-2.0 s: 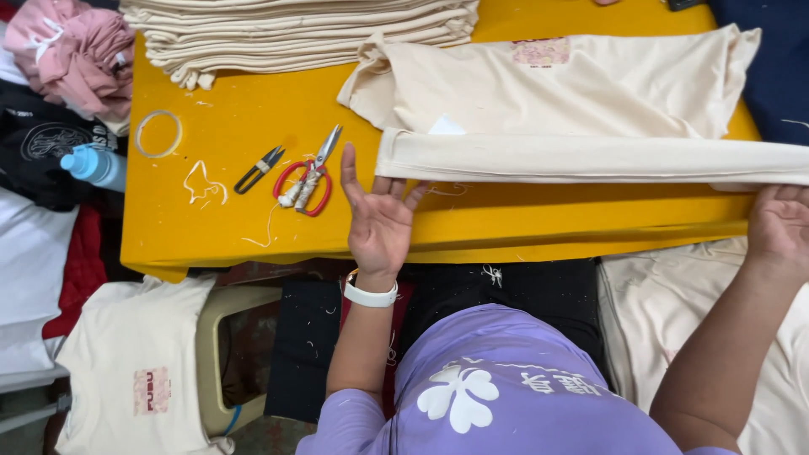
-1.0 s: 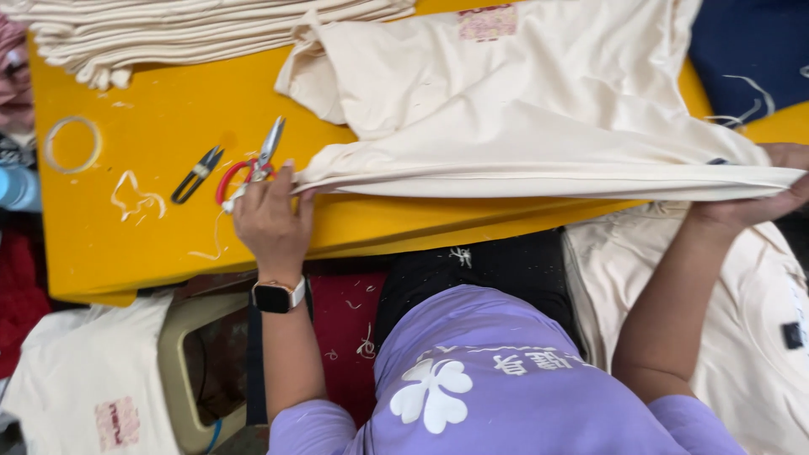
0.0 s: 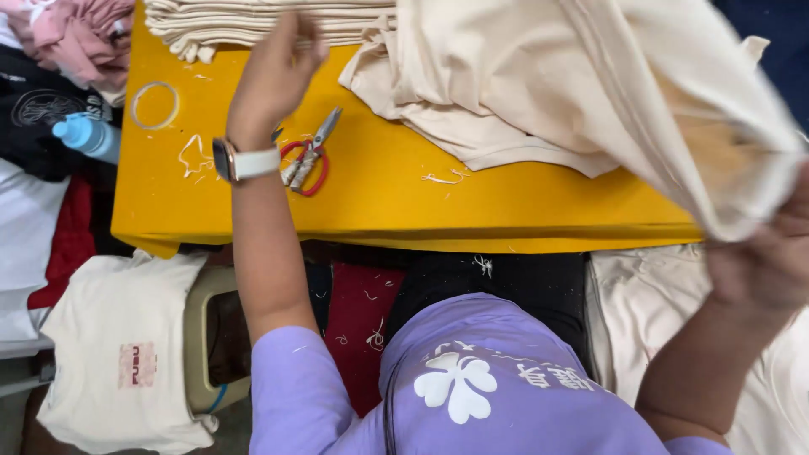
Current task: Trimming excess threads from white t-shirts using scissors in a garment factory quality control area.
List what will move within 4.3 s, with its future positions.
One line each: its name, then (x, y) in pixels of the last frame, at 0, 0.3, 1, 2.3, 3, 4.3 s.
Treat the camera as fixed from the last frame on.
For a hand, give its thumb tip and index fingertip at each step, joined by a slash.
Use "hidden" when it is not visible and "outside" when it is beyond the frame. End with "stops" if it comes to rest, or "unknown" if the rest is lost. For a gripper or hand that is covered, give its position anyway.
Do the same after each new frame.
cream FUBU t-shirt: (569, 88) (552, 93) (563, 93) (559, 94) (556, 97) (553, 98)
red-handled scissors: (311, 154) (312, 151) (521, 220) (529, 229) stops
left hand: (323, 49)/(316, 36) (314, 178)/(295, 163) (504, 251)/(518, 213) (512, 259)/(522, 228) (519, 258)/(526, 233) (521, 258)/(527, 239)
right hand: (750, 231)/(803, 164) (563, 199)/(594, 153) (583, 203)/(630, 149) (571, 211)/(612, 166) (576, 204)/(612, 165) (578, 207)/(609, 174)

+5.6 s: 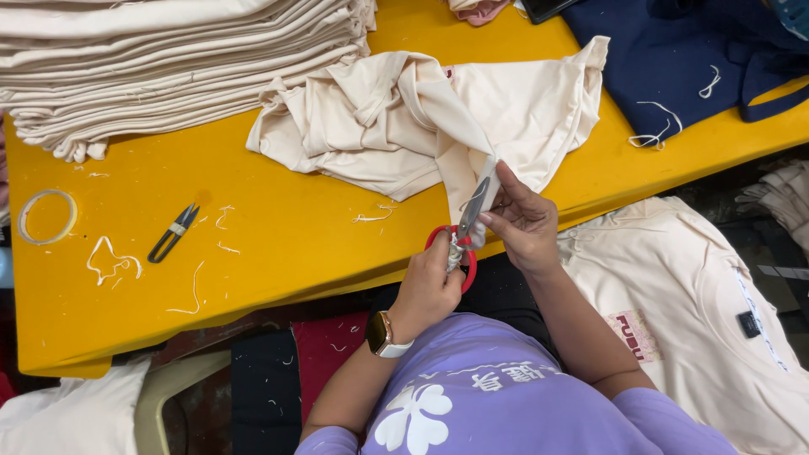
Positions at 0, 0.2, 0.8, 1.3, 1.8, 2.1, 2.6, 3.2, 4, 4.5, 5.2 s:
red-handled scissors: (460, 239) (459, 236) (448, 240) (453, 240) (457, 235) (455, 235) (455, 233) (452, 232) (449, 234) stops
left hand: (455, 272)/(457, 250) (454, 271)/(452, 249) (445, 273)/(441, 253) (449, 272)/(446, 254) (452, 269)/(450, 249) (448, 273)/(450, 250) (449, 269)/(451, 248) (449, 268)/(449, 244) (447, 271)/(442, 247) stops
right hand: (479, 219)/(501, 167) (476, 221)/(499, 166) (486, 209)/(503, 160) (479, 214)/(501, 166) (476, 216)/(498, 168) (483, 206)/(499, 171) (478, 209)/(492, 167) (474, 210)/(486, 168) (469, 209)/(480, 164) (472, 200)/(476, 171) (460, 209)/(472, 161)

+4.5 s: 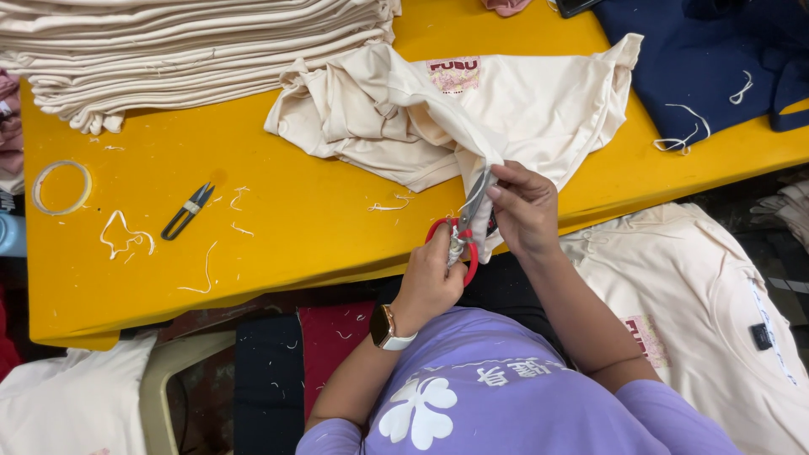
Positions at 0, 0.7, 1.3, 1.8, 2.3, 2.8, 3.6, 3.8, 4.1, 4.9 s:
cream FUBU t-shirt: (463, 119) (462, 121) (463, 121) (463, 123) (464, 122) (466, 123) (463, 128) (463, 133) (468, 137) (477, 135)
red-handled scissors: (463, 229) (462, 227) (461, 226) (464, 227) (466, 226) (467, 227) (440, 217) (438, 234) (383, 233) (390, 239)
left hand: (456, 265)/(459, 239) (458, 265)/(457, 237) (456, 264)/(456, 239) (461, 264)/(458, 239) (465, 263)/(459, 238) (466, 264)/(460, 240) (465, 239)/(447, 210) (464, 259)/(449, 238) (420, 265)/(406, 248) (423, 256)/(406, 247)
right hand: (491, 195)/(498, 165) (480, 204)/(496, 155) (484, 203)/(498, 161) (482, 209)/(499, 160) (484, 207)/(505, 158) (486, 207)/(505, 160) (463, 198)/(457, 172) (439, 172)/(422, 141) (620, 80)/(634, 12) (466, 222)/(469, 193)

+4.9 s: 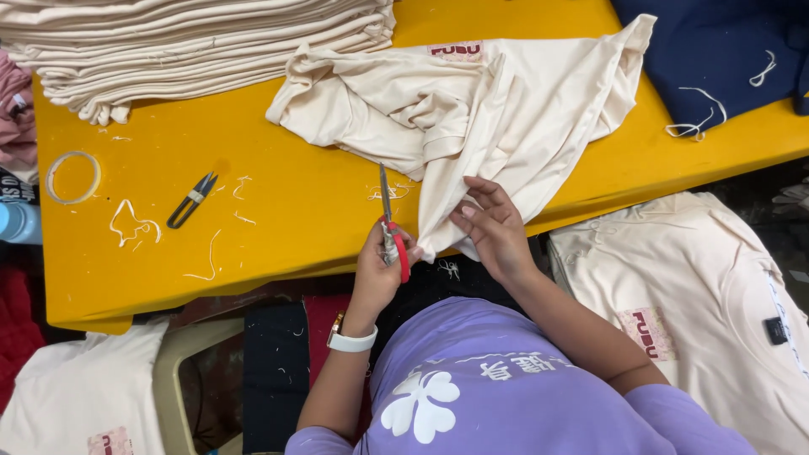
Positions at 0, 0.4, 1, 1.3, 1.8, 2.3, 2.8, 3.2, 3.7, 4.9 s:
red-handled scissors: (389, 230) (432, 250) (450, 249) (454, 246) (459, 244) (462, 240) (465, 242) (466, 236) (456, 242) (467, 234)
left hand: (422, 247)/(406, 238) (444, 276)/(438, 252) (444, 281)/(440, 262) (448, 279)/(445, 259) (455, 276)/(450, 254) (459, 276)/(454, 257) (460, 276)/(458, 258) (463, 270)/(457, 249) (453, 277)/(452, 258) (463, 270)/(459, 251)
right hand: (467, 213)/(470, 183) (466, 218)/(480, 172) (479, 218)/(505, 168) (479, 220)/(507, 170) (487, 216)/(509, 176) (487, 214)/(506, 176) (493, 208)/(507, 178) (485, 218)/(504, 175) (490, 203)/(498, 163) (490, 209)/(506, 166)

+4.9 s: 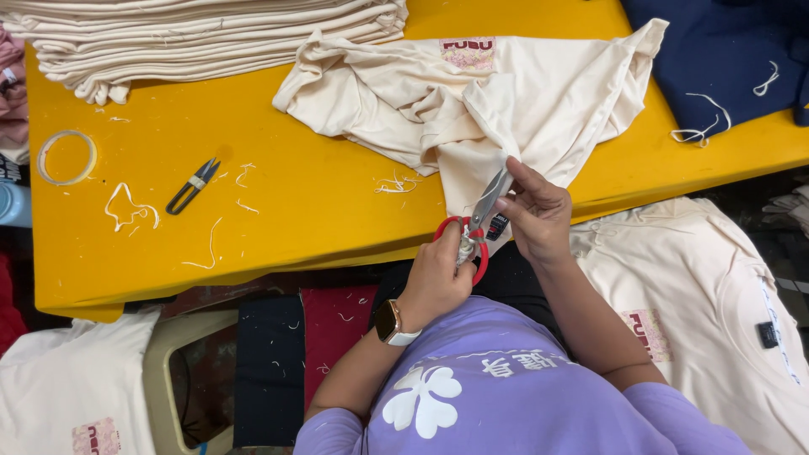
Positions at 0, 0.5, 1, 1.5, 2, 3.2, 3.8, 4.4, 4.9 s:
red-handled scissors: (474, 229) (475, 227) (451, 203) (427, 234) (418, 247) (455, 226) (462, 225) (467, 223) (473, 219)
left hand: (468, 265)/(466, 245) (468, 263)/(465, 240) (467, 222)/(457, 202) (453, 254)/(438, 237) (439, 272)/(430, 254) (449, 255)/(444, 238) (457, 256)/(454, 238) (461, 258)/(460, 235) (466, 255)/(465, 232)
right hand: (497, 204)/(515, 162) (493, 207)/(515, 161) (494, 213)/(497, 163) (512, 175)/(514, 113) (503, 179)/(537, 110) (495, 195)/(525, 135) (493, 195)/(525, 140) (496, 194)/(524, 145) (497, 195)/(525, 147)

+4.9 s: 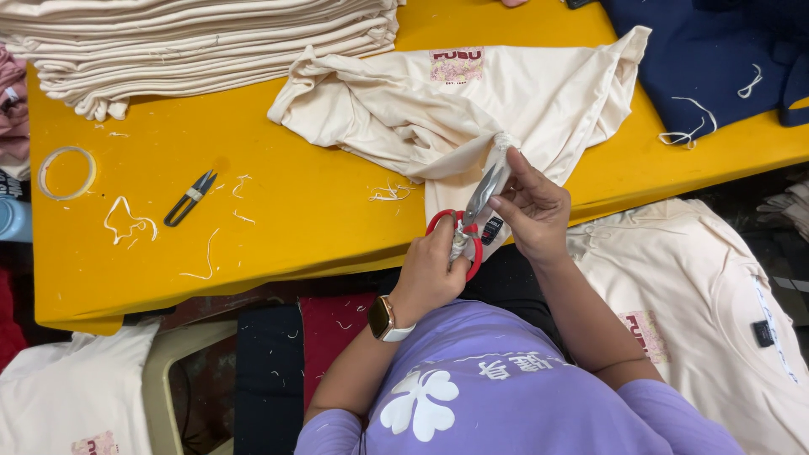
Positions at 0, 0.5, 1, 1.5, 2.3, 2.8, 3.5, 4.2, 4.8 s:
cream FUBU t-shirt: (466, 126) (466, 125) (467, 125) (468, 124) (440, 131) (458, 90) (492, 93) (530, 102) (531, 98)
red-handled scissors: (466, 224) (469, 219) (471, 213) (453, 210) (130, 91) (287, 159) (421, 217) (445, 184) (446, 184)
left hand: (461, 260)/(459, 237) (466, 254)/(463, 229) (468, 251)/(464, 224) (455, 240)/(459, 207) (202, 99)/(176, 86) unknown
right hand: (490, 200)/(515, 153) (482, 211)/(508, 159) (481, 215)/(502, 168) (479, 212)/(500, 163) (481, 239)/(463, 213) outside (516, 189)/(536, 181) (512, 202)/(515, 157) (522, 184)/(533, 134)

